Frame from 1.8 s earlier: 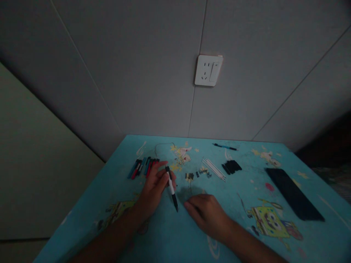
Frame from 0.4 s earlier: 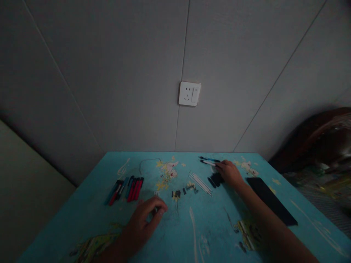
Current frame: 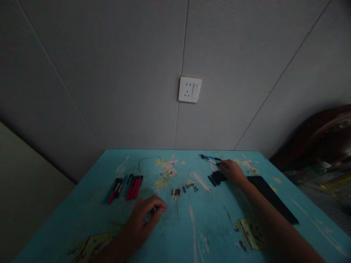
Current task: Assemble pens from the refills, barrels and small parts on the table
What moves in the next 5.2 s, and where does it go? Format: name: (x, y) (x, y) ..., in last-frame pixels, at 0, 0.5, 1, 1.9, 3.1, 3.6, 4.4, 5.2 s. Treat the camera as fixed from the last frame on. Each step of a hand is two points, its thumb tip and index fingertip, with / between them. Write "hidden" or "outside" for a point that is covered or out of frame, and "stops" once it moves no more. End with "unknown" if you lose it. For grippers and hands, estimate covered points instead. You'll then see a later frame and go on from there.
red pen barrel: (138, 187) (138, 187) (138, 187) hidden (140, 190) (148, 183) (159, 198) (168, 202)
left hand: (162, 209)/(165, 213) (163, 210)/(166, 213) (163, 207)/(166, 207) (142, 189)/(148, 184) (141, 191)/(139, 193) (147, 188)/(146, 175) (152, 191)/(149, 185) (162, 204)/(163, 201)
right hand: (222, 165)/(219, 164) (221, 162)/(218, 160) (214, 172)/(212, 169) (209, 192)/(209, 192) (161, 189)/(162, 190) (178, 205)/(175, 204) (175, 211)/(169, 200) (181, 206)/(177, 203)

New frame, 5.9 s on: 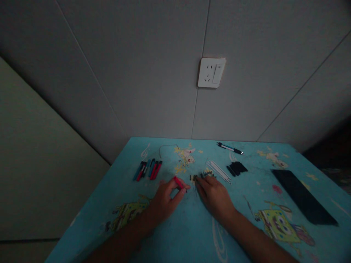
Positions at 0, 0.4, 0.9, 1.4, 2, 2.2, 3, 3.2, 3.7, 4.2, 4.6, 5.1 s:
red pen barrel: (180, 183) (181, 187) (188, 186) (188, 184) (181, 183) (177, 181) (182, 183) (184, 188) (188, 190) (185, 197) (184, 190) (182, 179)
white pen refill: hidden hidden hidden hidden (215, 171) (216, 170) (200, 173) (195, 184) (191, 182) (192, 181) (192, 181) (196, 187)
left hand: (184, 189)/(187, 187) (185, 191)/(187, 191) (184, 190)/(187, 187) (183, 189)/(186, 186) (183, 187)/(183, 186) (181, 185)/(183, 185) (181, 187)/(185, 182) (184, 191)/(186, 188) (184, 193)/(189, 184) (188, 201)/(185, 196) (185, 192)/(184, 190) (179, 181)/(181, 181)
right hand: (200, 185)/(197, 180) (199, 185)/(199, 182) (201, 182)/(201, 184) (203, 185)/(197, 180) (219, 173)/(217, 171) (222, 175)/(223, 178) (207, 183)/(202, 178) (200, 192)/(196, 192) (195, 195)/(195, 197) (192, 197)/(191, 196) (194, 195)/(194, 197) (202, 184)/(199, 183)

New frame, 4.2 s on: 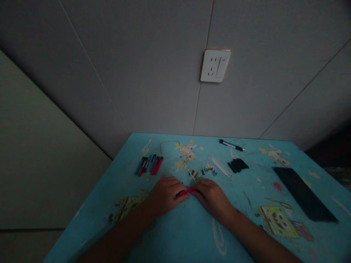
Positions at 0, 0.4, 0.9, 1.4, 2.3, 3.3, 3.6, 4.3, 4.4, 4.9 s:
red pen barrel: (185, 192) (184, 186) (183, 175) (176, 169) (178, 177) (182, 184) (184, 189) hidden hidden hidden
white pen refill: (192, 177) (193, 177) (196, 183) (194, 179) (191, 179) (190, 184) (189, 190) (188, 187) (187, 183) (189, 183)
left hand: (188, 197)/(185, 192) (186, 187)/(185, 185) (180, 177)/(182, 177) (177, 173)/(181, 170) (179, 179)/(180, 181) (183, 187)/(186, 183) (184, 192)/(187, 189) (185, 189)/(183, 191) (183, 187)/(181, 189) (184, 187)/(188, 183)
right hand: (193, 193)/(191, 192) (194, 191)/(195, 192) (203, 180)/(199, 179) (199, 184)/(201, 187) (204, 181)/(203, 183) (199, 188)/(195, 185) (197, 192)/(191, 189) (198, 188)/(195, 182) (202, 183)/(199, 178) (200, 181)/(202, 181)

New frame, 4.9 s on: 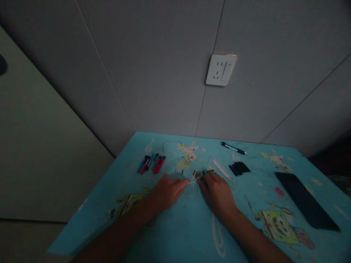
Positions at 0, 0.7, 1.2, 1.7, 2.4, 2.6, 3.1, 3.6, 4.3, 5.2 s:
white pen refill: (191, 183) (189, 183) (189, 183) (190, 183) (190, 191) (189, 188) (188, 183) (187, 177) (190, 189) (187, 182)
left hand: (185, 186)/(189, 183) (184, 185)/(185, 186) (184, 185)/(186, 185) (184, 186)/(186, 185) (188, 192)/(187, 191) (187, 192)/(194, 185) (181, 187)/(194, 180) (183, 182)/(185, 180) (187, 191)/(181, 194) (184, 184)/(183, 187)
right hand: (201, 181)/(203, 182) (203, 181)/(201, 183) (201, 184)/(196, 182) (201, 185)/(197, 181) (195, 194)/(189, 189) (197, 191)/(194, 183) (211, 175)/(207, 170) (212, 174)/(208, 171) (207, 178)/(203, 175) (229, 168)/(227, 166)

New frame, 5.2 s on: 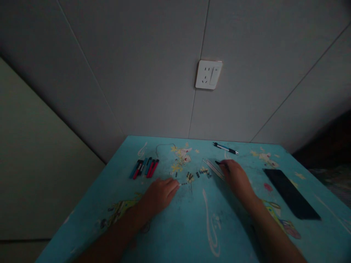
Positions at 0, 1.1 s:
black pen grip section: (219, 163) (187, 194)
left hand: (178, 187)/(177, 190) (183, 200)/(181, 196)
right hand: (222, 168)/(220, 166) (188, 197)/(185, 195)

